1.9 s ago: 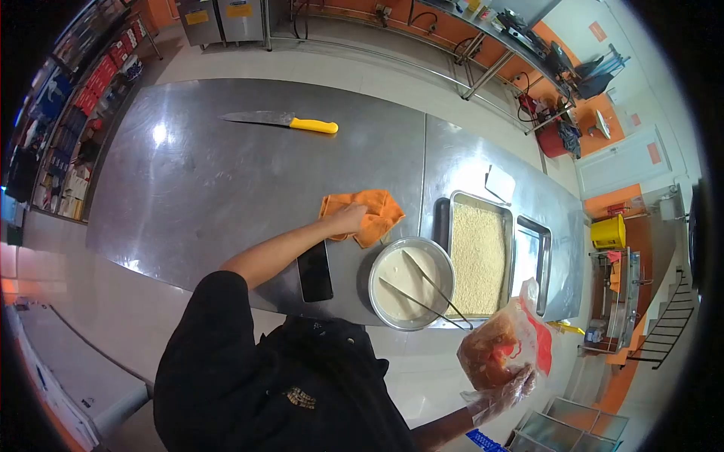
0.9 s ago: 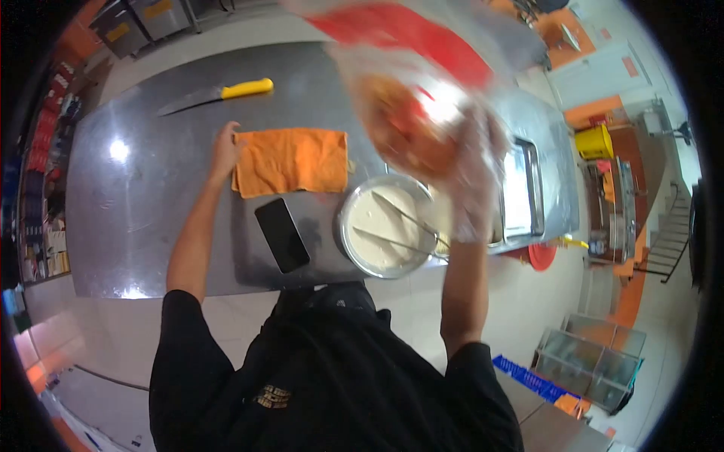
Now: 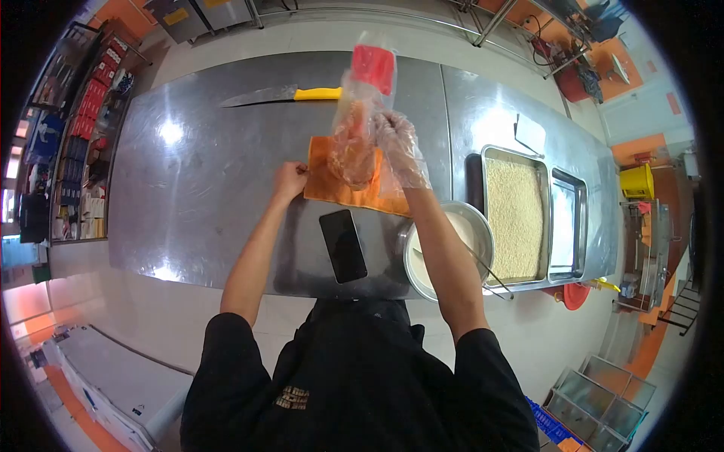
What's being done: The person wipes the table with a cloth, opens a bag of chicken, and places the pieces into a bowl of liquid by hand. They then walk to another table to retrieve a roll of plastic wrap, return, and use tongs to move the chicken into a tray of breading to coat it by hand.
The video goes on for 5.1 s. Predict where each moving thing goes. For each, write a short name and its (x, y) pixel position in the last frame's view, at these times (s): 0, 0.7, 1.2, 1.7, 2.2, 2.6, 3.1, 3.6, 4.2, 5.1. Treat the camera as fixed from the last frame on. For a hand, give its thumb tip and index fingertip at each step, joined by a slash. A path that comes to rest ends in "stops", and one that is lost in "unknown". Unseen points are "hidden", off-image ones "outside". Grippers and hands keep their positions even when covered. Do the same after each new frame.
orange cloth: (353, 183) (333, 175) (337, 179) (344, 177) (364, 192) stops
red and clear plastic chicken bag: (362, 119) (364, 181) (398, 176) (411, 177) (418, 180) (420, 174) (430, 182) (418, 178) (392, 156) (375, 174)
left hand: (308, 170)/(305, 165) (307, 171)/(304, 167) (309, 172)/(303, 169) (317, 173)/(304, 164) (360, 195)/(351, 166) (360, 190)/(351, 167) (361, 190)/(353, 172) (379, 168)/(346, 160) (326, 147)/(329, 160) (327, 171)/(310, 168)
right hand: (378, 118)/(376, 116) (395, 156)/(389, 149) (426, 151)/(420, 148) (456, 158)/(452, 157) (468, 160)/(463, 155) (472, 135)/(469, 131) (448, 188)/(449, 187) (419, 176)/(419, 176) (394, 148)/(389, 148) (405, 176)/(408, 179)

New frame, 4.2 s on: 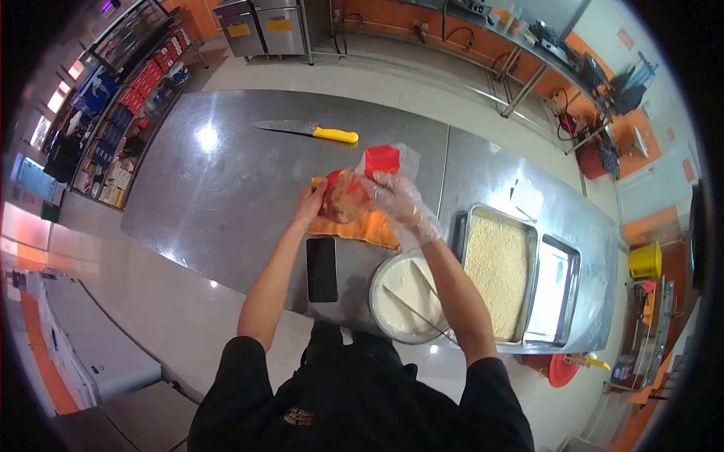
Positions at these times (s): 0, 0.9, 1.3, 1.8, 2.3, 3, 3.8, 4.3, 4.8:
red and clear plastic chicken bag: (362, 186) (362, 207) (363, 204) (361, 206) (360, 204) (363, 206) (364, 208) (368, 211) (370, 210)
raw chicken piece: hidden hidden hidden hidden hidden (430, 214) (386, 184) (407, 204) (429, 253)
raw chicken piece: hidden hidden hidden hidden hidden (404, 213) (348, 188) (360, 203) (360, 203)
left hand: (325, 179)/(327, 192) (324, 202)/(312, 196) (323, 202)/(310, 196) (325, 202)/(311, 197) (323, 204)/(313, 201) (325, 201)/(311, 196) (322, 200)/(312, 199) (316, 197)/(313, 200) (297, 211)/(298, 211)
right hand: (372, 184)/(369, 184) (387, 216)/(389, 220) (379, 213)/(379, 207) (371, 209)/(375, 200) (385, 206)/(382, 193) (430, 204)/(424, 196) (380, 173)/(373, 170) (403, 186)/(397, 190) (428, 235)/(421, 230)

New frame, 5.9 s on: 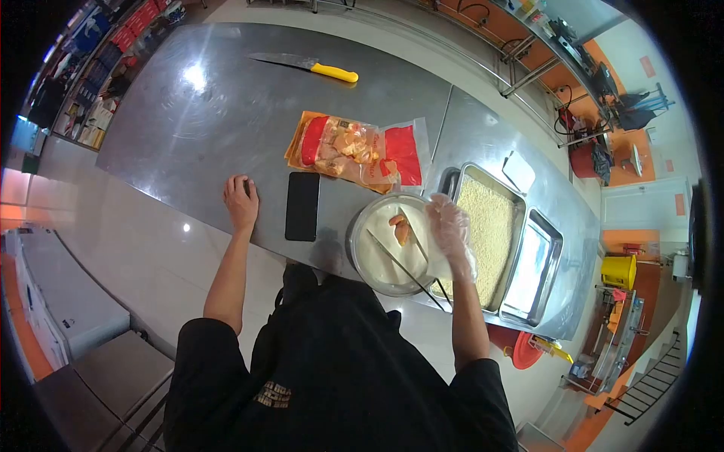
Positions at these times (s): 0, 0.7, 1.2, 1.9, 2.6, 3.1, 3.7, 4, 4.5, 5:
red and clear plastic chicken bag: (364, 151) (364, 151) (364, 151) (364, 151) (359, 148) (351, 145) (350, 143) (349, 143) (349, 139) (350, 137)
raw chicken piece: (354, 141) (353, 137) (386, 158) (374, 259) stops
left hand: (251, 179)/(246, 176) (251, 176)/(244, 174) (251, 178)/(245, 175) (252, 178)/(246, 176) (252, 178)/(246, 176) (305, 149)/(300, 134) (309, 153)/(307, 138) stops
right hand: (429, 203)/(432, 194) (350, 148)/(343, 128) (392, 144)/(383, 144) (387, 213)/(388, 208) (383, 148)/(381, 148) (372, 147)/(373, 141) (371, 139)/(362, 132) (368, 139)/(360, 133) (356, 130)/(355, 124) (391, 126)/(387, 128)

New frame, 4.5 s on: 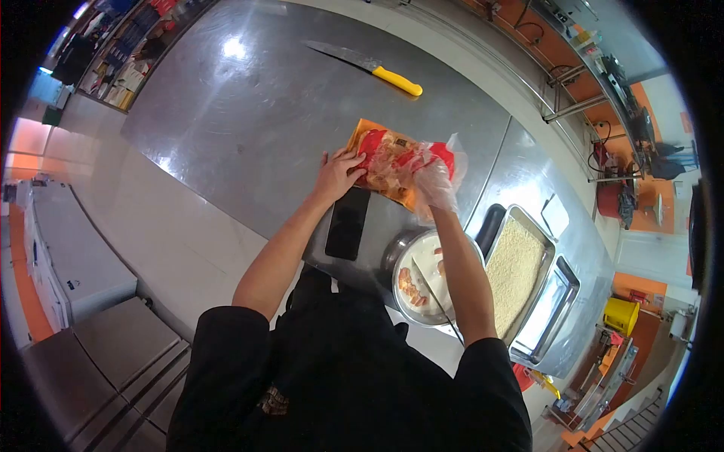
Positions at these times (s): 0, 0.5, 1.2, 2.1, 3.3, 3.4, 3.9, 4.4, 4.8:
red and clear plastic chicken bag: (407, 160) (411, 163) (419, 168) stops
raw chicken piece: hidden (458, 175) (475, 240) (478, 290) (400, 322) (400, 318) (415, 308) (428, 298) (453, 282)
left hand: (364, 169)/(363, 153) (364, 168)/(362, 152) (366, 169)/(364, 152) (318, 188)/(317, 178) (316, 195)/(313, 182) stops
right hand: (415, 152)/(414, 144) (459, 165)/(454, 165) (478, 243)/(483, 228) (498, 295)/(484, 282) (419, 324)/(409, 310) (413, 324)/(408, 305) (427, 308)/(424, 297) (434, 298)/(431, 290) (447, 289)/(448, 278)

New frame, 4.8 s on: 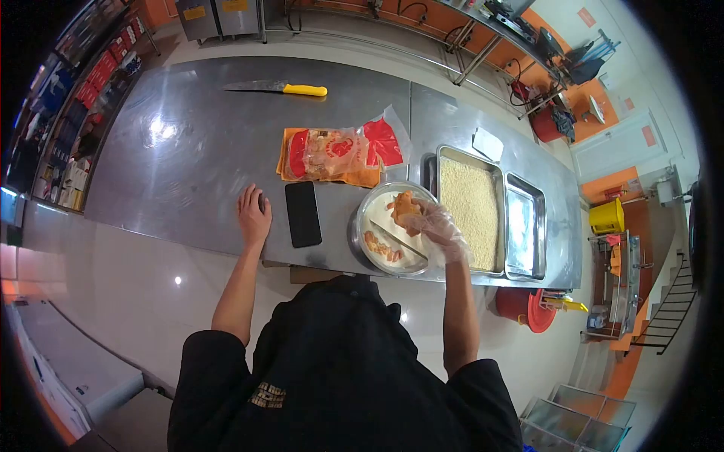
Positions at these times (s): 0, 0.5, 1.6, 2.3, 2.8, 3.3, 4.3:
red and clear plastic chicken bag: (345, 149) (345, 149) (335, 151) (334, 154) (328, 152) (327, 141) (346, 150)
raw chicken piece: (406, 210) (393, 207) (397, 224) stops
raw chicken piece: hidden hidden hidden hidden hidden (366, 131) (438, 181)
right hand: (402, 215)/(401, 209) (402, 207)/(407, 205) (350, 151)/(350, 148) (338, 152)/(338, 151) (334, 159)/(339, 157) (361, 135)/(360, 135) (454, 166)/(437, 169)

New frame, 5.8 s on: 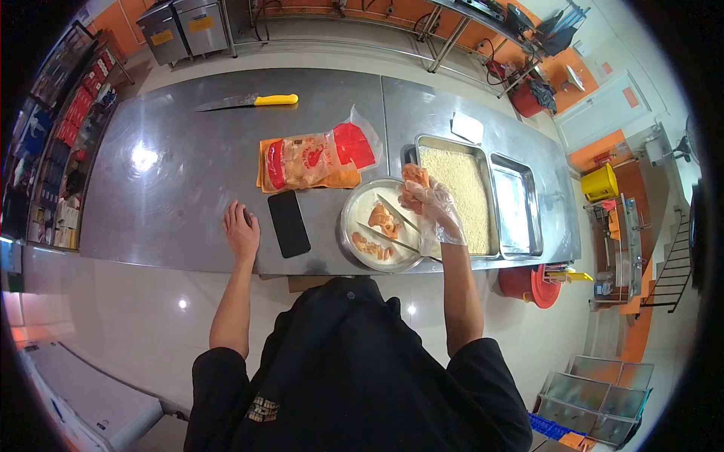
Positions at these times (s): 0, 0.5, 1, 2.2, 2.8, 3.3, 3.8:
red and clear plastic chicken bag: (320, 155) (320, 155) (320, 155) (307, 161) (304, 160) (304, 156) (304, 148)
raw chicken piece: (415, 183) (411, 191) (399, 206) stops
right hand: (412, 180)/(409, 174) (409, 189)/(407, 187) (409, 193)/(409, 189) (315, 160)/(318, 156) (322, 160)/(320, 159) (323, 162)/(326, 164) (346, 139)/(342, 135)

